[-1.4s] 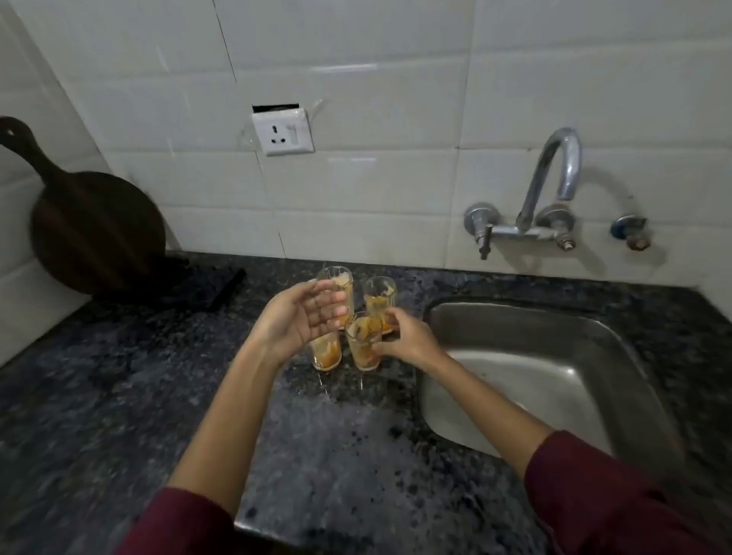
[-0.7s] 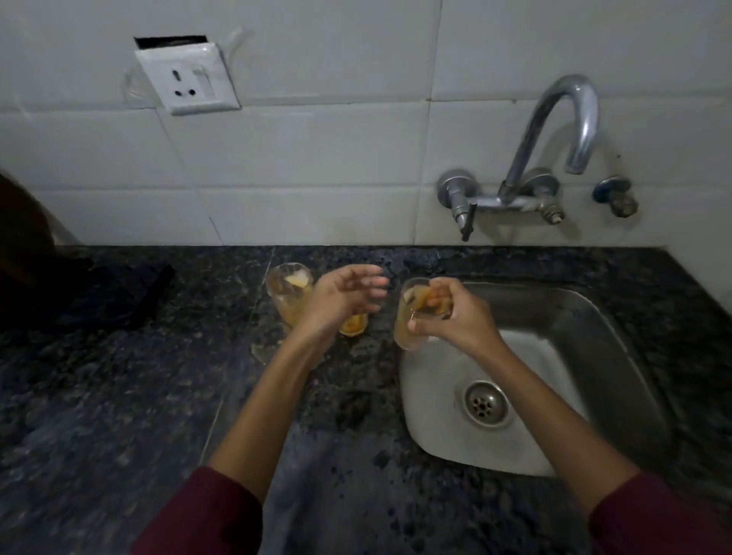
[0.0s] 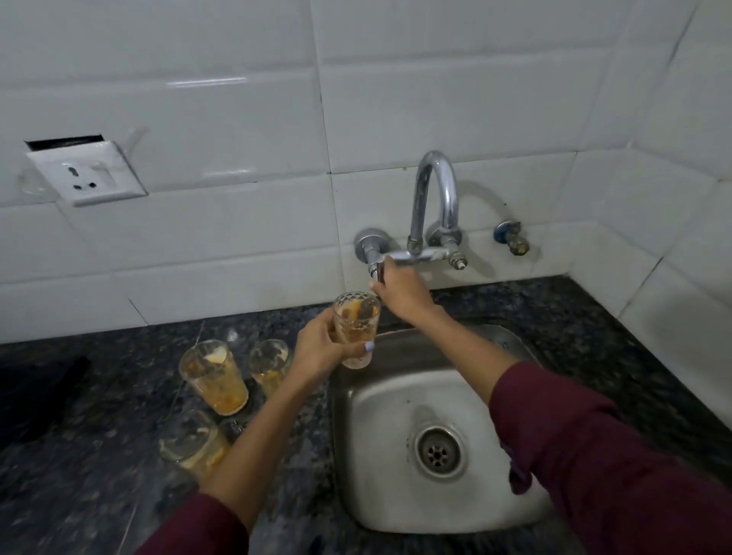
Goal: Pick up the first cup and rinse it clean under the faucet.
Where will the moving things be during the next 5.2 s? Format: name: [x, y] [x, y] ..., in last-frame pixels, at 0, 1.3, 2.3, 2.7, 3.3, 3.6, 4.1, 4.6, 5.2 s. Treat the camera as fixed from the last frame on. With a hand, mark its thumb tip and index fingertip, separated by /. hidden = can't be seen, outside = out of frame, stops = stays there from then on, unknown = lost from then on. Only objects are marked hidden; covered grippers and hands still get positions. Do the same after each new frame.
small clear drinking glass: [357, 328] [414, 323] [411, 325] [415, 342] [410, 350] [407, 339] [414, 335] [410, 339] [409, 352]
left hand: [375, 348]/[358, 319] [417, 313]/[403, 312] [407, 303]/[414, 313] [399, 312]/[407, 324] [402, 324]/[405, 336] [407, 313]/[415, 324] [408, 317]/[413, 319] [401, 319]/[419, 328] [419, 330]/[406, 316]
right hand: [373, 279]/[385, 267] [429, 312]/[423, 312] [427, 337]/[415, 324] [430, 366]/[407, 350] [437, 366]/[409, 358] [413, 333]/[402, 323] [416, 334]/[405, 324] [417, 350]/[402, 334] [424, 394]/[416, 384]

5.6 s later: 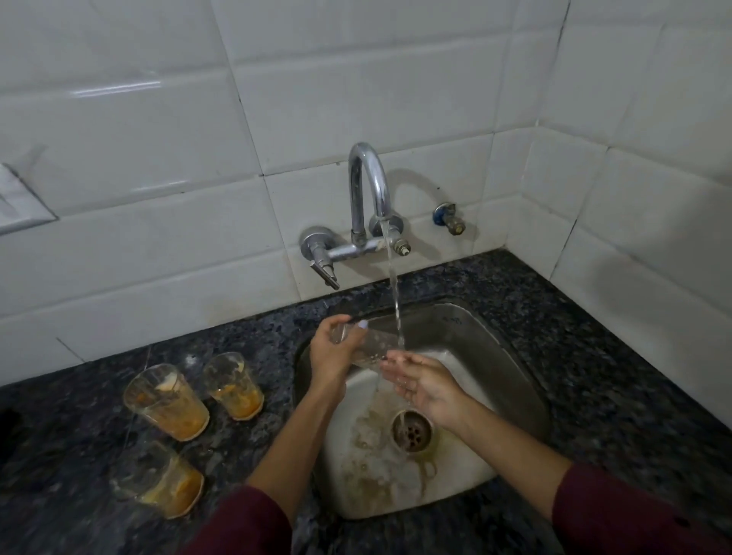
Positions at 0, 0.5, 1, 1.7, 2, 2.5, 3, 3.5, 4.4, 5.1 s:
small clear drinking glass: [368, 346] [378, 320] [385, 317] [382, 328] [385, 320] [387, 330] [392, 386] [394, 339] [395, 330] [402, 313]
left hand: [370, 323]/[357, 318] [397, 359]/[390, 331] [405, 338]/[396, 310] [407, 339]/[400, 312] [409, 327]/[379, 297] [407, 334]/[386, 298] [391, 355]/[407, 377] [390, 316]/[391, 321] [404, 328]/[385, 284] [349, 316]/[327, 296]
right hand: [394, 360]/[385, 354] [386, 303]/[379, 311] [395, 290]/[387, 300] [394, 292]/[384, 308] [392, 303]/[381, 312] [395, 291]/[384, 307] [401, 358]/[391, 357] [401, 369]/[384, 298] [384, 360]/[377, 327] [404, 345]/[401, 297]

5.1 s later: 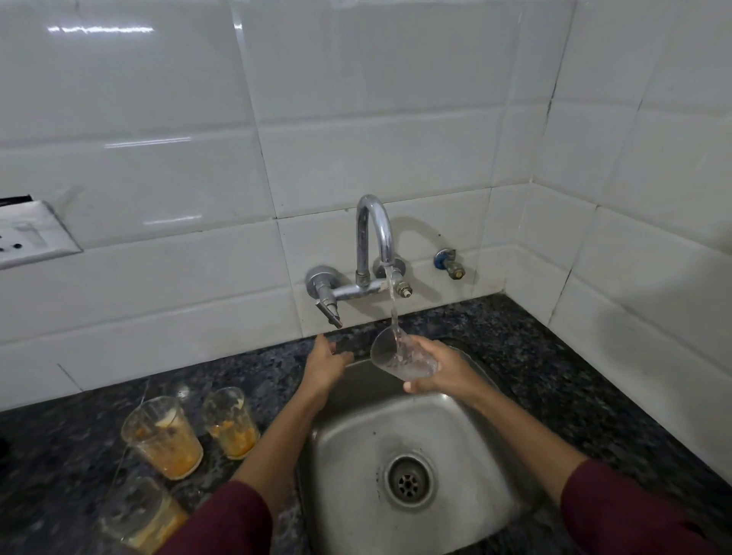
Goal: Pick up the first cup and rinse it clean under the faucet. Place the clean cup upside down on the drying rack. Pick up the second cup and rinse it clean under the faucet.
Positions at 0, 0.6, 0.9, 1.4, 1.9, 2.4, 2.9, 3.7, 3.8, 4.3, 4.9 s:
small clear drinking glass: [403, 356] [430, 380] [428, 389] [373, 377] outside outside outside outside stops
clear ribbed drinking glass: [143, 517] [143, 517] [143, 517] [143, 517] [143, 517] [143, 517] [143, 517] [143, 517] [143, 517] [145, 522] [279, 434]
left hand: [350, 356]/[330, 336] [339, 321]/[323, 310] [340, 318]/[324, 311] [303, 366]/[296, 357] outside outside outside outside [0, 494]/[9, 468] outside/[142, 488] [294, 452]/[276, 409]
right hand: [404, 388]/[402, 340] [426, 388]/[432, 342] [420, 401]/[434, 352] [358, 397]/[362, 342] outside outside outside outside outside [217, 431]/[205, 427] [326, 318]/[346, 296]

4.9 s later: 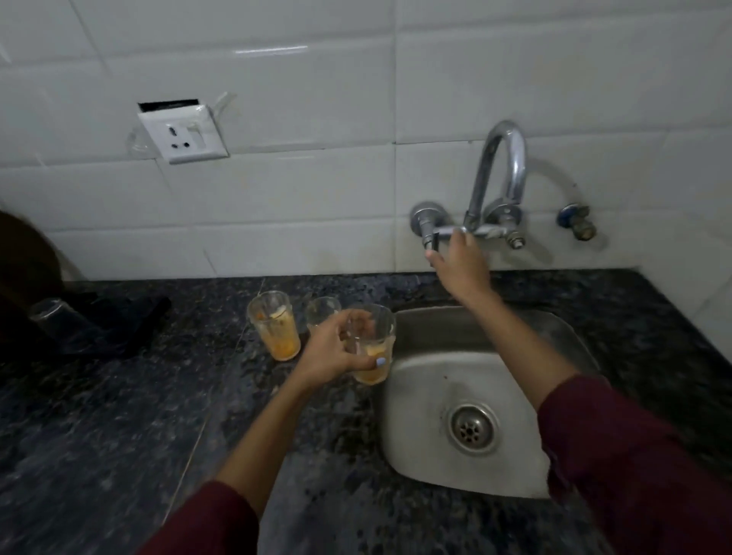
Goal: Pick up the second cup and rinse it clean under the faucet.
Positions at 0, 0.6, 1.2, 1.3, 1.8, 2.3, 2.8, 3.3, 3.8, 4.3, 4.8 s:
clear ribbed drinking glass: [369, 344] [412, 342] [462, 327] [464, 313] [461, 300] [458, 303] [459, 311] [456, 307] [455, 310] [457, 323] [464, 390]
left hand: [381, 362]/[370, 322] [426, 354]/[418, 317] [480, 341]/[471, 298] [468, 320]/[454, 291] [451, 282]/[459, 292] [455, 278]/[466, 297] [456, 284]/[473, 302] [453, 284]/[467, 298] [450, 286]/[463, 303] [454, 294]/[466, 313] [469, 346]/[487, 368]
right hand: [430, 251]/[453, 234] [431, 250]/[436, 216] [488, 327]/[482, 325] [493, 307]/[489, 302] [480, 297]/[471, 294] [478, 307]/[469, 303] [477, 310]/[467, 308] [477, 319]/[466, 307] [478, 330]/[463, 313] [495, 346]/[470, 327] [490, 353]/[475, 359]

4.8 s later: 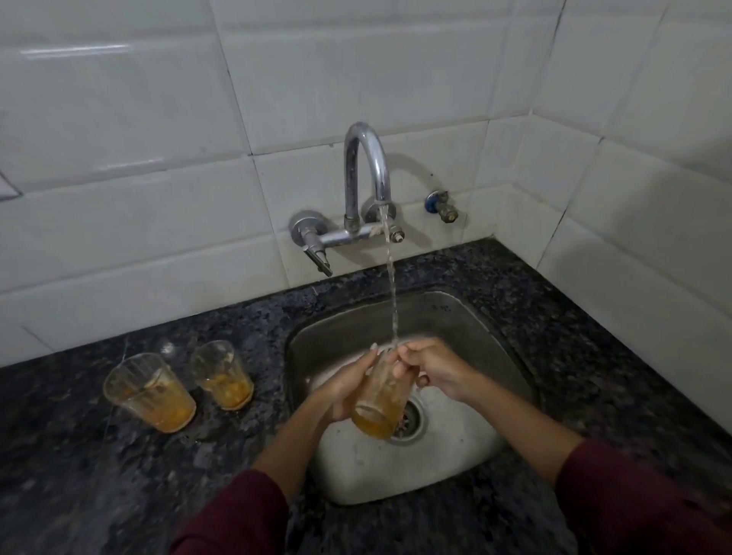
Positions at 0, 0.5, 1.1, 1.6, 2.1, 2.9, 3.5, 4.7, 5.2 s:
clear ribbed drinking glass: [383, 394] [379, 398] [385, 340] [381, 342] [378, 333] [377, 329] [373, 325] [390, 373] [390, 321]
left hand: [377, 349]/[397, 364] [382, 355]/[404, 369] [409, 349]/[387, 310] [407, 352]/[397, 333] [397, 339]/[399, 317] [399, 336]/[395, 310] [399, 329]/[392, 302] [391, 331]/[412, 359] [388, 296]/[387, 296]
right hand: [397, 351]/[385, 362] [398, 357]/[387, 366] [387, 305]/[383, 323] [395, 301]/[389, 321] [398, 290]/[387, 305] [393, 288]/[383, 302] [393, 284]/[383, 300] [398, 339]/[386, 340] [385, 351]/[383, 277]

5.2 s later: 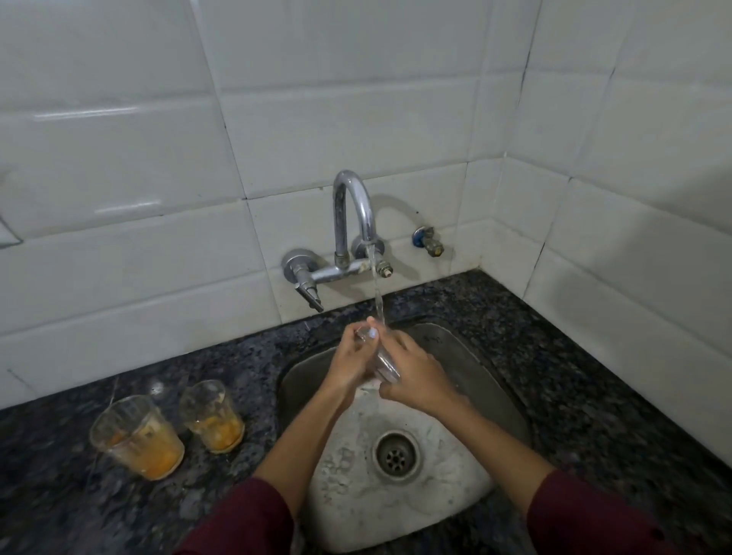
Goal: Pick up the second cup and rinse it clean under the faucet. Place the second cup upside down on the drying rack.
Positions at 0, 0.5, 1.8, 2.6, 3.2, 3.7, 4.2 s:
clear ribbed drinking glass: [380, 355] [377, 352] [400, 353] [427, 340] [434, 348] [254, 363] outside
left hand: [378, 330]/[377, 329] [373, 337]/[371, 343] [382, 362]/[357, 322] [315, 288]/[281, 288] [321, 299]/[301, 289] [187, 380]/[183, 363] outside
right hand: [376, 385]/[372, 312] [380, 388]/[376, 309] [398, 382]/[399, 333] [420, 350]/[424, 304] [417, 362]/[420, 307] [251, 380]/[242, 314] outside

